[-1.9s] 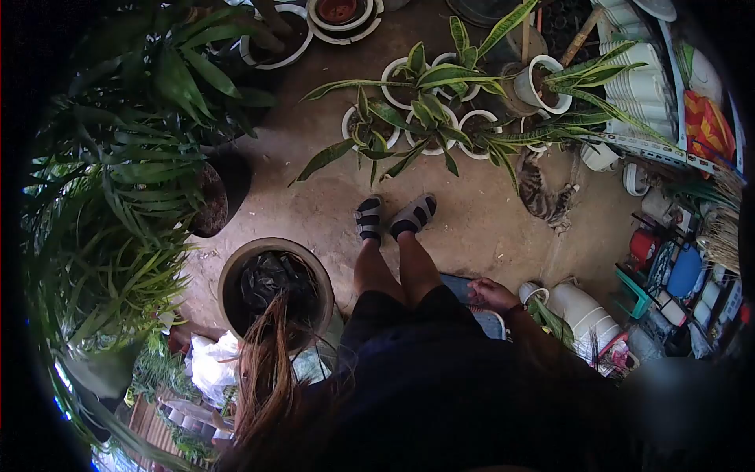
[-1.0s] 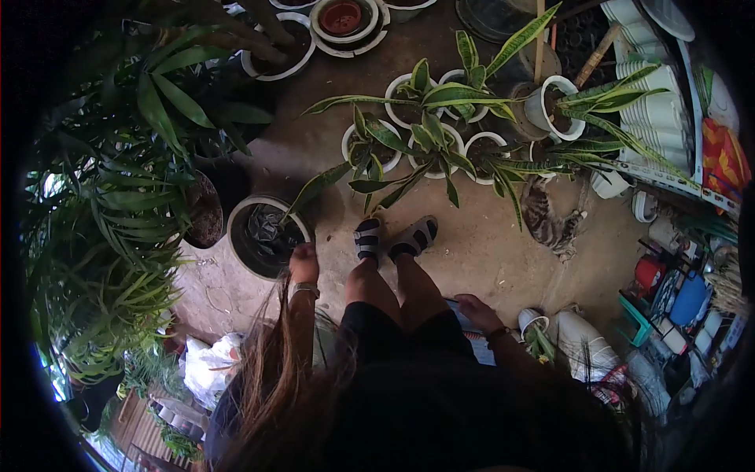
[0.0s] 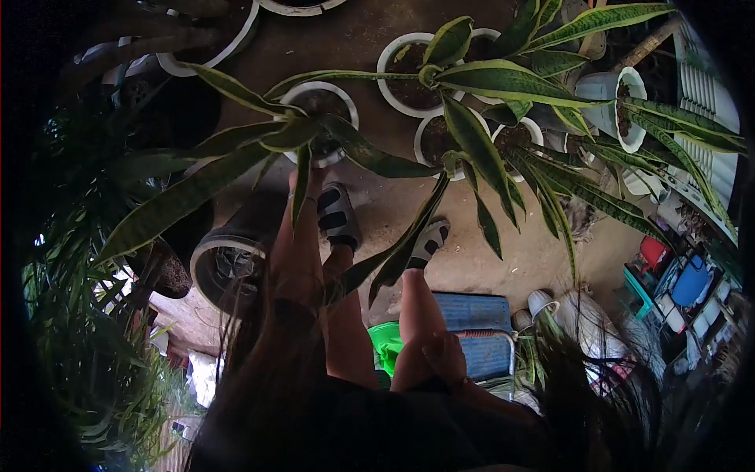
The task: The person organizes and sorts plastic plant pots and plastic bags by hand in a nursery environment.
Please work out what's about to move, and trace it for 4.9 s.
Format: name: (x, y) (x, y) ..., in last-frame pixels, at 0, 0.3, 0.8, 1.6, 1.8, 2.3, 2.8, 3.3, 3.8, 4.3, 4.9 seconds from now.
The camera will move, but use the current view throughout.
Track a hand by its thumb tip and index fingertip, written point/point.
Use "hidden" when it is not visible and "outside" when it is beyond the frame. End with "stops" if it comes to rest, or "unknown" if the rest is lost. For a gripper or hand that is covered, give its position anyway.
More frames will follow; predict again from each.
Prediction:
snake plant in white pot: (317, 123) (256, 102) (249, 100) stops
snake plant in white pot: (414, 74) (414, 74) (420, 73) (333, 61) stops
snake plant in white pot: (451, 143) (451, 143) (451, 143) (451, 143) (450, 141) (327, 154) (293, 156) (286, 148) (286, 148) (286, 148) hidden
snake plant in white pot: (486, 64) (486, 64) (486, 64) (486, 64) (486, 64) (486, 64) (486, 64) (486, 64) (472, 76) (378, 125) (371, 131)
left hand: (319, 156)/(318, 150) (269, 125)/(276, 119) (396, 101)/(390, 106) (356, 102)/(362, 104) (430, 140)/(428, 141) (328, 196)/(323, 193) (271, 250)/(263, 244) (469, 123)/(464, 128) (448, 80)/(438, 87) (330, 163)/(342, 157) (495, 151)/(489, 147)
right hand: (426, 349)/(440, 334) (421, 349)/(433, 334) (414, 348)/(426, 335) (418, 350)/(429, 336) (419, 349)/(430, 335) (422, 350)/(432, 337) (434, 352)/(443, 340) (461, 347)/(471, 337) (484, 291)/(485, 282) (560, 192)/(578, 177) (569, 178)/(577, 170)

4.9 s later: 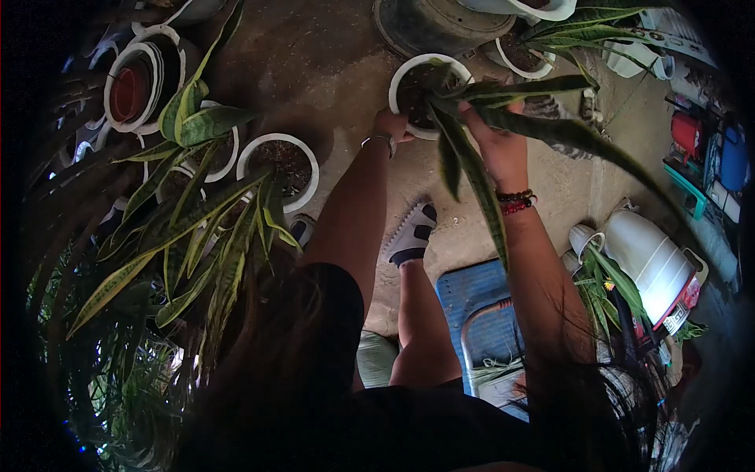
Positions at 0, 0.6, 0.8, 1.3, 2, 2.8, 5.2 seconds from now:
snake plant in white pot: (432, 96) (264, 79) (246, 81) (225, 77) (225, 77) hidden hidden
left hand: (408, 113)/(405, 110) (300, 102)/(304, 103) (331, 114)/(336, 116) outside unknown
right hand: (456, 109)/(471, 89) (207, 164)/(199, 134) (204, 181)/(198, 160) outside unknown

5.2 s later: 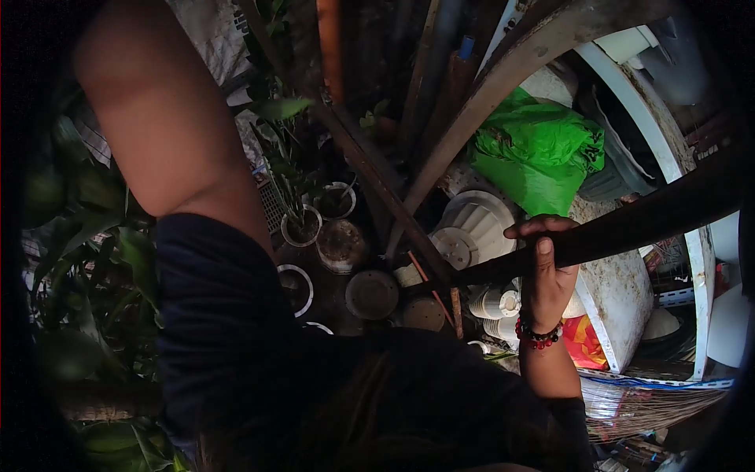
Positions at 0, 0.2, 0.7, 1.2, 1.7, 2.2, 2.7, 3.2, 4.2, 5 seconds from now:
long thin wooden stick: (264, 45) (240, 17) (254, 13) outside outside hidden hidden hidden hidden hidden
long dark wooden plank: (613, 230) (617, 230) (619, 231) (612, 235) (640, 221) (642, 223) (667, 219) stops
gray-green pot stack holding black plastic bags: (613, 153) (613, 153) (613, 153) (613, 153) (613, 153) (613, 153) (613, 153) (630, 232) (605, 380) (556, 471)
right hand: (542, 239)/(542, 224) (542, 241)/(545, 225) (541, 242)/(543, 220) (539, 244)/(544, 224) (537, 241)/(541, 225) (534, 244)/(549, 216) (553, 383)/(567, 357) (578, 393)/(585, 377) (626, 418)/(614, 405) outside

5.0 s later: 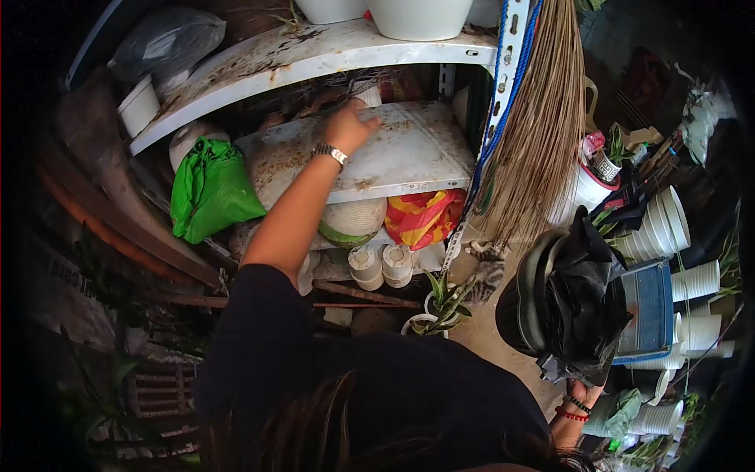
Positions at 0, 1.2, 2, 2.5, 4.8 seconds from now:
gray-green pot stack holding black plastic bags: (566, 301) (557, 311) (547, 293) (546, 290) hidden
bright green plastic bag: (212, 189) (212, 189) (218, 188) (253, 190) outside
left hand: (377, 120)/(363, 106) (345, 100)/(332, 84) (205, 163)/(190, 172) (213, 150)/(219, 149) outside
right hand: (605, 354)/(599, 338) (599, 362)/(593, 346) (595, 334)/(586, 323) (598, 329)/(587, 317) unknown

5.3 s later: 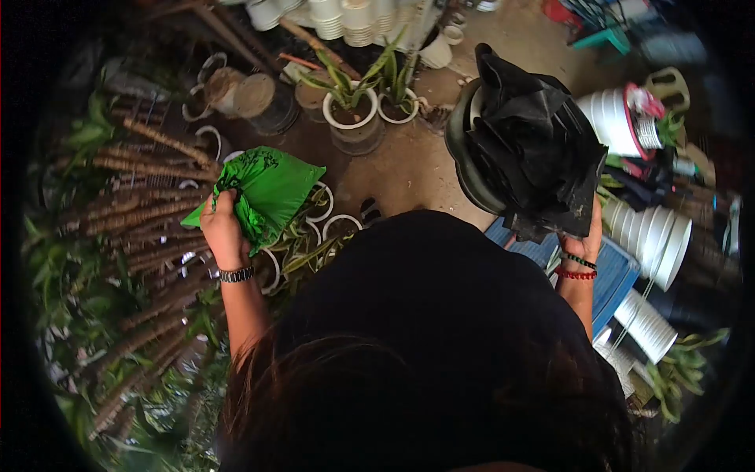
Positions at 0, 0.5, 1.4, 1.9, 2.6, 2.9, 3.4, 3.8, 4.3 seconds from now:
gray-green pot stack holding black plastic bags: (525, 147) (580, 339) (478, 425) (433, 455) outside outside (401, 461) (405, 449) (403, 441)
bright green plastic bag: (262, 195) (395, 143) (504, 320) (459, 394) (406, 426) (413, 428) (430, 401) (435, 395) (431, 392)
left hand: (229, 191)/(234, 185) (446, 170)/(446, 167) (534, 378)/(531, 376) (470, 450)/(467, 446) (412, 469)/(410, 465) (414, 465)/(413, 461) (423, 434)/(426, 427) (435, 426)/(434, 421) (413, 436)/(412, 433)
right hand: (591, 192)/(580, 180) (573, 390)/(577, 378) (451, 445)/(452, 440) (408, 465)/(410, 461) outside outside (386, 466)/(387, 464) (392, 455)/(392, 452) (392, 446)/(391, 444)

